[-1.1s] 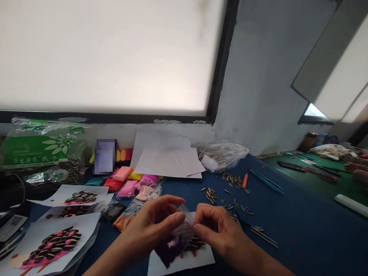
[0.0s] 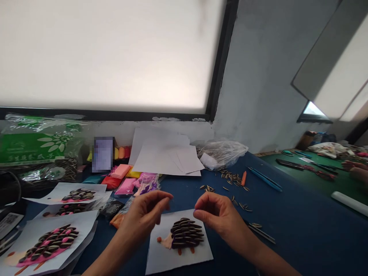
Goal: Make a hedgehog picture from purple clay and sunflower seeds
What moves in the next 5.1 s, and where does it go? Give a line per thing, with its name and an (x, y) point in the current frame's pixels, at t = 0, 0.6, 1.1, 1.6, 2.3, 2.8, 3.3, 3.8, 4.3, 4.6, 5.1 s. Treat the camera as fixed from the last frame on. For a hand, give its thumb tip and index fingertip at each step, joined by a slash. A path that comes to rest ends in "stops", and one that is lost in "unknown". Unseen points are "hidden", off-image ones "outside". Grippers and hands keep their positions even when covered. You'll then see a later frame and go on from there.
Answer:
left hand: (175, 198)/(174, 201) (188, 208)/(180, 226) (185, 204)/(182, 217) (193, 211)/(180, 226) (205, 223)/(204, 249) (203, 219)/(203, 242) (197, 213)/(183, 229) (194, 206)/(186, 237) (157, 205)/(162, 206) stops
right hand: (190, 213)/(195, 212) (188, 222)/(174, 221) (188, 231)/(177, 198) (193, 215)/(198, 231) (186, 230)/(195, 226) (187, 229)/(192, 218) (192, 218)/(189, 226) (191, 220)/(191, 226) (203, 231)/(198, 234) (200, 235)/(195, 238) (199, 233)/(195, 238)

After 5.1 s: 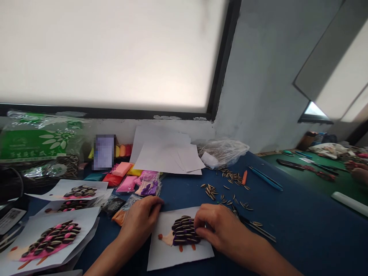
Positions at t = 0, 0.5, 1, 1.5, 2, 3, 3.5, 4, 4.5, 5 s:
left hand: (159, 203)/(164, 204) (158, 203)/(164, 204) (158, 203)/(164, 205) (158, 203)/(164, 204) (160, 205)/(164, 205) (157, 213)/(160, 217) stops
right hand: (200, 231)/(197, 235) (202, 229)/(198, 235) (198, 224)/(197, 234) (206, 229)/(201, 232) (205, 206)/(203, 216) (202, 207)/(200, 211) (209, 231)/(202, 232) (208, 229)/(204, 232) (206, 229)/(202, 232) (206, 226)/(202, 231)

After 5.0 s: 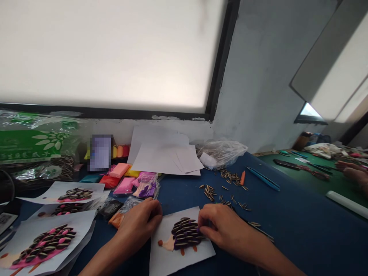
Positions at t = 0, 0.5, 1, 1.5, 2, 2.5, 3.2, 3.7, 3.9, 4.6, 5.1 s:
small ball of purple clay: (200, 228) (198, 224) (195, 220) (195, 219) (201, 228) (206, 237) (203, 230) (205, 234) (205, 234) (205, 232) hidden
left hand: (155, 215)/(158, 220) (155, 215)/(158, 219) (155, 215)/(158, 219) (156, 216)/(159, 219) (155, 216)/(158, 219) (156, 215)/(159, 219) (156, 216)/(158, 219) (156, 215)/(158, 219) (156, 215)/(158, 219) (174, 217)/(177, 225) (173, 220)/(176, 227)
right hand: (205, 227)/(201, 233) (204, 229)/(199, 233) (201, 220)/(196, 226) (198, 219)/(194, 220) (203, 232)/(198, 231) (212, 232)/(210, 239) (208, 227)/(205, 233) (211, 233)/(210, 240) (211, 234)/(210, 241) (213, 230)/(212, 237) (205, 230)/(203, 234)

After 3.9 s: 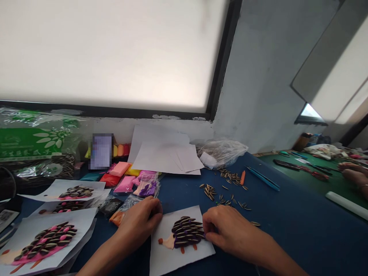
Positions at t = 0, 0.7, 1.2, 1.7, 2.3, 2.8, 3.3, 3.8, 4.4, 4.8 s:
left hand: (156, 214)/(158, 218) (175, 216)/(177, 224) (173, 219)/(177, 226) (181, 230)/(189, 238) (190, 244)/(195, 244) (178, 228)/(186, 231) (172, 249)/(191, 210) (172, 251)/(191, 214) (173, 251)/(191, 214) (176, 252)/(190, 213)
right hand: (211, 233)/(209, 240) (213, 229)/(212, 236) (205, 229)/(203, 233) (204, 228)/(202, 238) (205, 226)/(201, 237) (206, 233)/(203, 234) (207, 241)/(204, 238) (206, 238)/(203, 239) (205, 235)/(203, 242) (206, 236)/(203, 245)

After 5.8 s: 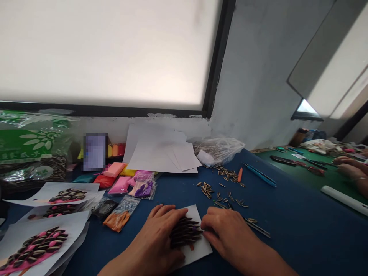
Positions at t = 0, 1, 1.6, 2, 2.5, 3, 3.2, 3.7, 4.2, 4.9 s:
paper with purple clay and seed hedgehog: (182, 235) (182, 235) (178, 238) (176, 237) (174, 232) (163, 228) (147, 220) (99, 187) (64, 186) (58, 190)
left hand: (169, 252)/(188, 213) (144, 224)/(154, 222) (148, 217)/(155, 223) (148, 215)/(156, 220) (153, 209)/(155, 213) (144, 204)/(152, 202) (134, 197)/(142, 194) (96, 168)/(99, 165) (68, 162)/(65, 157) (145, 177)/(151, 176)
right hand: (208, 230)/(205, 237) (204, 220)/(205, 231) (199, 220)/(197, 222) (197, 223)/(195, 218) (198, 225)/(197, 221) (189, 225)/(187, 216) (177, 220)/(172, 209) (124, 189)/(118, 185) unknown

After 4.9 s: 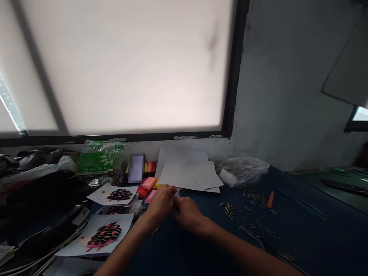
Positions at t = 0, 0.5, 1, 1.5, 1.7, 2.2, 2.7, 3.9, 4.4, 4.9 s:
small blank white paper sheet: (206, 176) (203, 175) (202, 180) (201, 232) (213, 224) (193, 230) (173, 235) (205, 260) (207, 264) (212, 274)
left hand: (171, 193)/(175, 192) (181, 210)/(183, 199) (175, 205)/(181, 201) (199, 215)/(201, 204) (206, 229)/(208, 223) unknown
right hand: (173, 208)/(171, 213) (201, 187)/(203, 180) (207, 197)/(203, 196) (215, 236)/(206, 240) (223, 221)/(213, 215) (217, 237)/(211, 243) (211, 248)/(206, 221) (229, 231)/(218, 228) (229, 235)/(221, 242) (245, 232)/(266, 243)

